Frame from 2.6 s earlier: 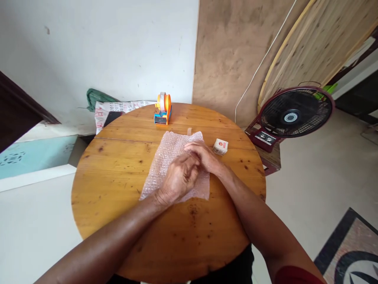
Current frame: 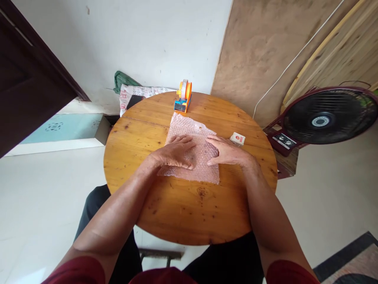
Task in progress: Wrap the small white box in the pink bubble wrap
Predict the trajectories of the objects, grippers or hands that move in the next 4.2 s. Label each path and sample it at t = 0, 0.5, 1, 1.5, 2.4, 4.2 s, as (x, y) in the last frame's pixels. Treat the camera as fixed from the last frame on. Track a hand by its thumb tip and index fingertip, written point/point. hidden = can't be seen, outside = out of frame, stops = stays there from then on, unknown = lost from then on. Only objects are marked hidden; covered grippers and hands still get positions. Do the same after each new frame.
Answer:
small white box with red logo: (237, 140) (237, 140) (237, 140) (237, 140) (238, 126) (194, 151)
left hand: (193, 168)/(197, 146) (193, 152)/(196, 144) (188, 159)/(196, 144) (199, 165)/(206, 151) (194, 173)/(206, 151) (187, 146)/(195, 146)
right hand: (209, 164)/(205, 140) (210, 164)/(205, 140) (210, 165)/(205, 140) (210, 165)/(205, 141) (235, 129)/(235, 124) (197, 159)/(196, 147)

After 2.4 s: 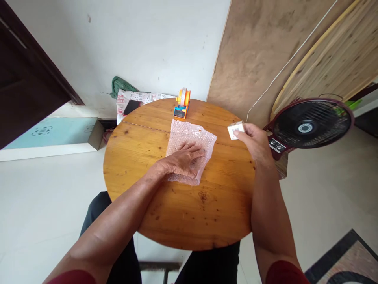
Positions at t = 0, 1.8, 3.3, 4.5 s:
small white box with red logo: (236, 131) (195, 155) stops
left hand: (194, 176)/(205, 154) (187, 150)/(194, 149) (191, 169)/(193, 170) (191, 160)/(195, 160)
right hand: (233, 133)/(232, 128) (197, 162)/(196, 150) (200, 160)/(196, 146) (200, 161)/(195, 147)

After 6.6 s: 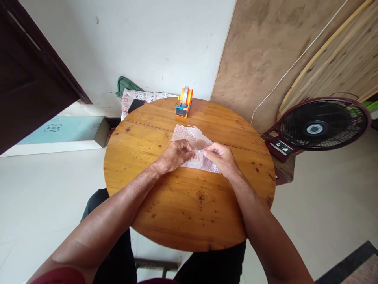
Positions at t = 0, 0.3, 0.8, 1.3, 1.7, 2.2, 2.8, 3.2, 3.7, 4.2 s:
pink bubble wrap sheet: (194, 149) (194, 149) (194, 150) (193, 149) (194, 149) (194, 149) (189, 150) (192, 150) (196, 149) (202, 151)
left hand: (197, 154)/(192, 155) (198, 156)/(192, 155) (197, 155)/(194, 152) (197, 153)/(194, 151) (197, 154)/(194, 151) (189, 153)/(186, 146) (179, 156)/(166, 150) (193, 158)/(177, 158) (194, 155)/(187, 156) (200, 156)/(199, 158)
right hand: (204, 152)/(206, 155) (204, 153)/(206, 155) (204, 152)/(205, 150) (202, 156)/(199, 157) (199, 157)/(195, 157) stops

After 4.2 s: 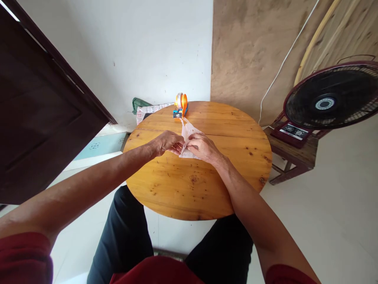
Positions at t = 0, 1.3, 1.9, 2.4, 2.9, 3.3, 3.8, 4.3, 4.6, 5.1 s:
left hand: (186, 144)/(185, 146) (187, 152)/(193, 149) (187, 152)/(191, 150) (184, 152)/(190, 149) (184, 149)/(184, 148) (188, 146)/(186, 149) (189, 148)/(186, 149) (190, 149)/(192, 143) stops
right hand: (189, 146)/(184, 148) (198, 145)/(203, 149) (194, 141)/(199, 141) (192, 143)/(193, 131) (188, 152)/(189, 130) (189, 152)/(183, 129) (193, 137)/(190, 126) (192, 132)/(196, 138) (188, 131)/(190, 139) (197, 135)/(202, 130)

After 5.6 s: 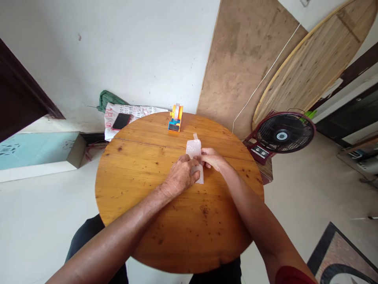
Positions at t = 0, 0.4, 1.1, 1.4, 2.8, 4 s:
pink bubble wrap sheet: (195, 159) (196, 159) (195, 159) (197, 158) (196, 174) (194, 178)
left hand: (197, 171)/(199, 167) (197, 171)/(201, 162) (197, 171)/(202, 166) (196, 171)/(199, 163) (191, 173)/(193, 171) (193, 177)/(189, 175)
right hand: (193, 158)/(198, 157) (192, 157)/(197, 158) (195, 157)/(195, 152) (196, 159)/(193, 153) (198, 185)/(198, 174) (202, 177)/(198, 177)

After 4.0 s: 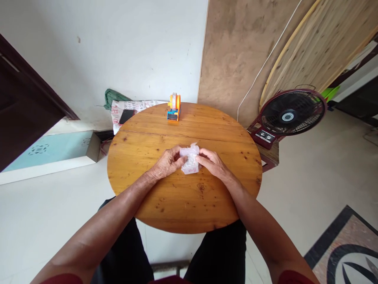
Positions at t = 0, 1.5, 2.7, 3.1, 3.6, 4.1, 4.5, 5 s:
left hand: (187, 158)/(185, 157) (189, 160)/(189, 156) (192, 167)/(188, 143) (191, 166)/(189, 145) (191, 165)/(190, 144) (192, 166)/(189, 143) (192, 167)/(191, 144) (179, 143)/(176, 139)
right hand: (196, 158)/(194, 158) (192, 160)/(189, 157) (195, 155)/(190, 155) (194, 157)/(188, 153) (188, 172)/(183, 160) (202, 156)/(195, 155) (194, 166)/(187, 164) (214, 141)/(207, 140)

